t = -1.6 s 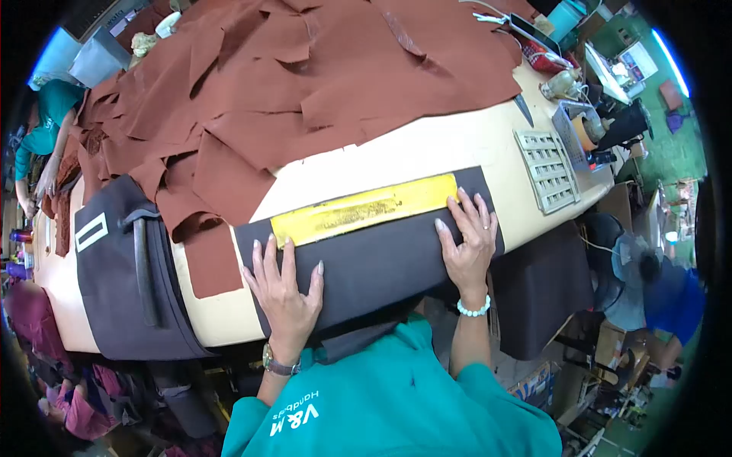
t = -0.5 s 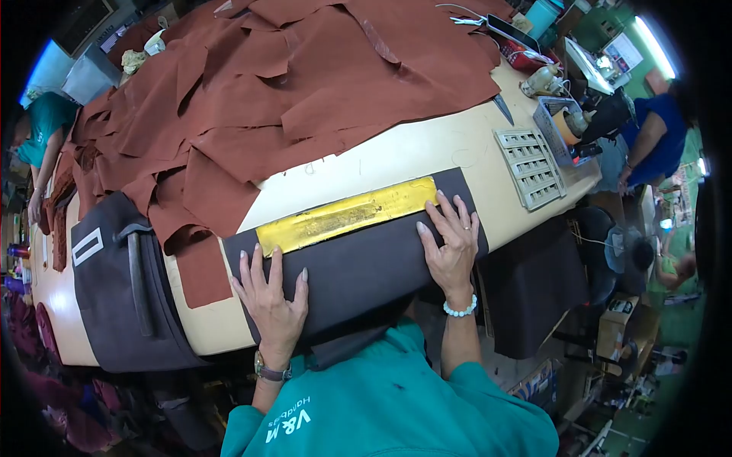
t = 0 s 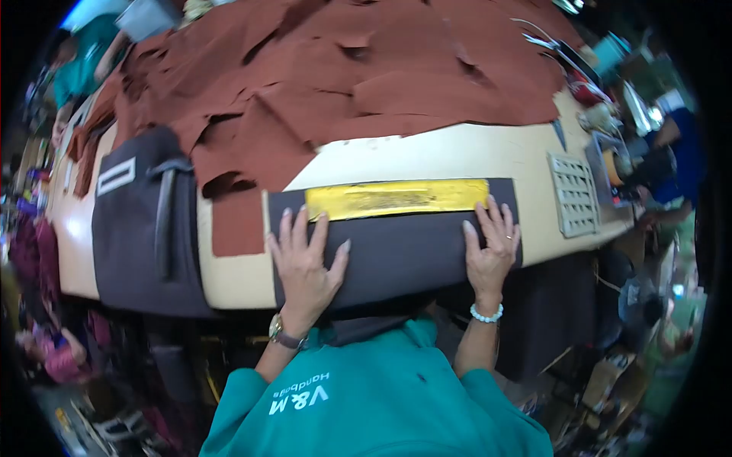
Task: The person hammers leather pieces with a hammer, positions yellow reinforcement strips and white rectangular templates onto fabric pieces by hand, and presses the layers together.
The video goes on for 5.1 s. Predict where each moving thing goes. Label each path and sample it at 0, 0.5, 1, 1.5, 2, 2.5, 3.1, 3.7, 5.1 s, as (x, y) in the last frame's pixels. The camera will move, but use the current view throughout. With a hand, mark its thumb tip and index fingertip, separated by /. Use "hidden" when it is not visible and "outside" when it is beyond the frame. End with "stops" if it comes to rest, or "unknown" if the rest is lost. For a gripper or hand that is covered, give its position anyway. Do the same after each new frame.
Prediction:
white rectangular frame: hidden hidden hidden hidden (613, 144) (601, 145) (397, 229) (395, 233) (407, 240)
left hand: (341, 247)/(322, 215) (342, 247)/(322, 216) (357, 237)/(355, 201) (361, 236)/(356, 201) (363, 235)/(356, 200) (360, 230)/(356, 200) (332, 203)/(336, 164) (346, 234)/(337, 168) (333, 257)/(354, 237)
right hand: (467, 226)/(478, 205) (467, 224)/(477, 205) (490, 204)/(494, 203) (592, 174)/(594, 173) (593, 157)/(595, 155) (638, 156)/(650, 142) (458, 229)/(457, 211) (457, 227)/(457, 207) (361, 258)/(371, 227)

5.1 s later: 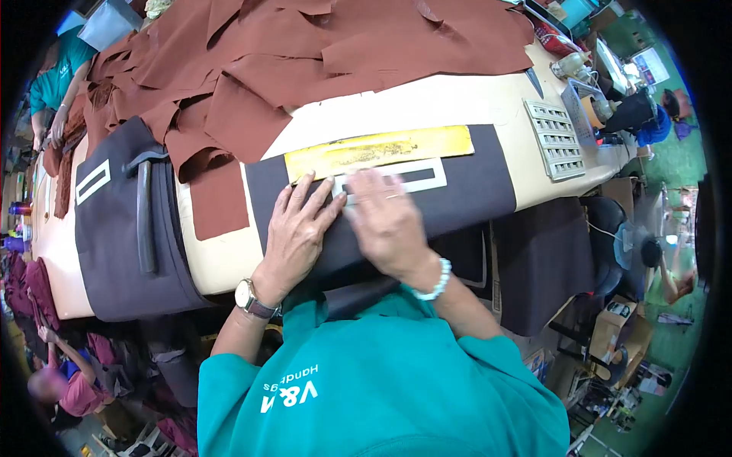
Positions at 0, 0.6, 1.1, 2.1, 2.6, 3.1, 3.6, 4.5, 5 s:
yellow strip template: (380, 149) (380, 149) (380, 149) (380, 149) (380, 149) (382, 140) (472, 101) stops
dark gray fabric panel: (435, 211) (435, 211) (435, 211) (435, 211) (435, 211) (435, 211) (382, 219) (103, 275) (110, 242)
white rectangular frame: (395, 179) (393, 186) (392, 183) (392, 183) (392, 183) (392, 183) (372, 194) (61, 216) (79, 193)
left hand: (320, 218)/(339, 195) (316, 218)/(340, 195) (317, 224)/(345, 199) (366, 148)/(353, 103) (375, 233)/(343, 183) (306, 235)/(282, 203) (308, 239)/(289, 216) (59, 239)/(45, 230) (99, 180)/(82, 186)
right hand: (349, 214)/(355, 180) (429, 186)/(462, 153) (427, 204)/(425, 170) (413, 122)/(431, 84) (376, 196)/(380, 146) (450, 156)/(461, 125) (499, 145)/(518, 136) (124, 154)/(127, 137) (140, 136)/(146, 107)

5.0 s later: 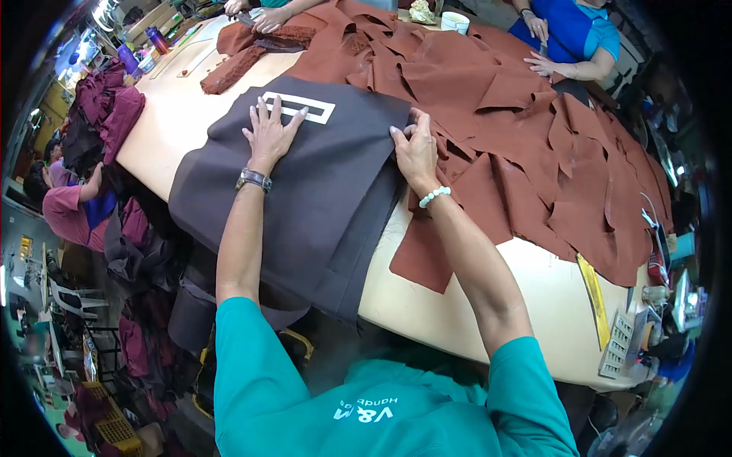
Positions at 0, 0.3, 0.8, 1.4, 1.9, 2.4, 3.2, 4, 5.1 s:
dark gray fabric panel: (295, 189) (300, 195) (306, 200) (318, 201) stops
hammer: hidden hidden hidden (390, 211) (354, 207) stops
dark gray fabric panel: (586, 419) (586, 419) (586, 419) (586, 419) (586, 419) (548, 429) (622, 375) (587, 349) (541, 351)
left hand: (306, 114)/(274, 96) (316, 110)/(289, 86) (329, 117)/(305, 94) (338, 117)/(309, 95) (317, 112)/(301, 90) (433, 192)/(430, 142) (579, 390)/(616, 341) (532, 374)/(533, 369) (463, 344)/(474, 325)
right hand: (393, 131)/(413, 112) (399, 122)/(416, 111) (391, 159)/(396, 150) (431, 162)/(431, 150) (440, 210)/(463, 175) (547, 448)/outside unknown

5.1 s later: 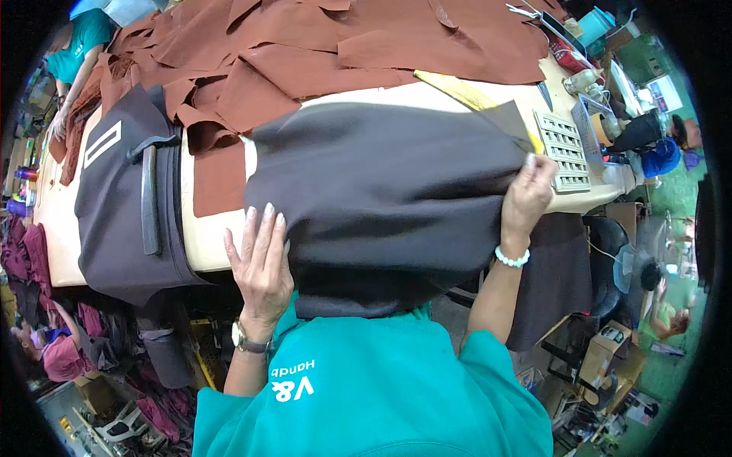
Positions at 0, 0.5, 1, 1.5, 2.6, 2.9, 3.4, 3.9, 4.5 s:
yellow strip template: (471, 96) (471, 96) (484, 105) (438, 85) (383, 194) (383, 194) (371, 193) (393, 181) (402, 159)
dark gray fabric panel: (383, 200) (397, 176) (377, 189) (383, 201) (396, 215) (399, 229) (396, 221) (408, 203) (408, 203)
left hand: (283, 244)/(278, 217) (408, 234)/(404, 180) (432, 249)/(444, 193) (444, 259)/(464, 214) (439, 253)/(452, 229) (433, 259)/(448, 215) (365, 226)/(352, 179) (384, 204)/(383, 172) (397, 183)/(394, 153)
right hand: (532, 156)/(532, 158) (462, 180)/(479, 160) (480, 104)/(489, 98) (509, 83)/(499, 70) (502, 236)/(512, 221) (500, 252)/(511, 242) (444, 185)/(466, 159) (473, 186)/(489, 164) (483, 176)/(498, 159)

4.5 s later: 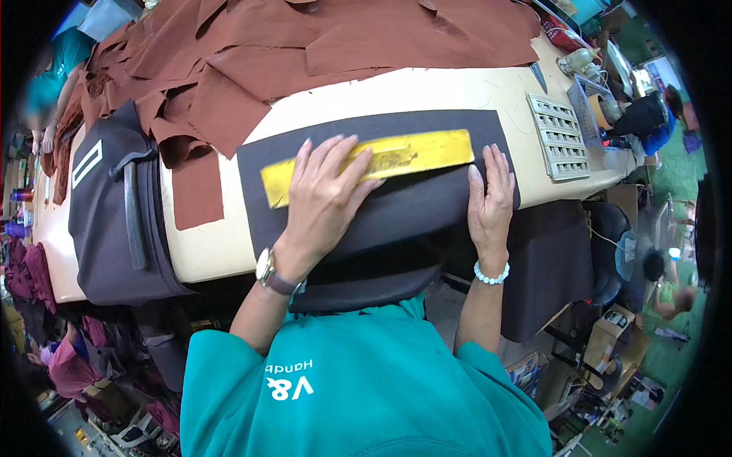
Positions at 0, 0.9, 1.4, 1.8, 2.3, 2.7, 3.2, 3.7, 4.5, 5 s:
yellow strip template: (375, 159) (383, 142) stops
left hand: (372, 184)/(366, 152) (354, 192)/(341, 154) (353, 194)/(341, 153) (335, 213)/(322, 170) (323, 212)/(306, 173) (326, 217)/(316, 182) (325, 218)/(316, 186) (329, 219)/(319, 185) stops
right hand: (469, 169)/(486, 149) (467, 154)/(483, 138) (467, 156)/(482, 139) (465, 157)/(473, 141) stops

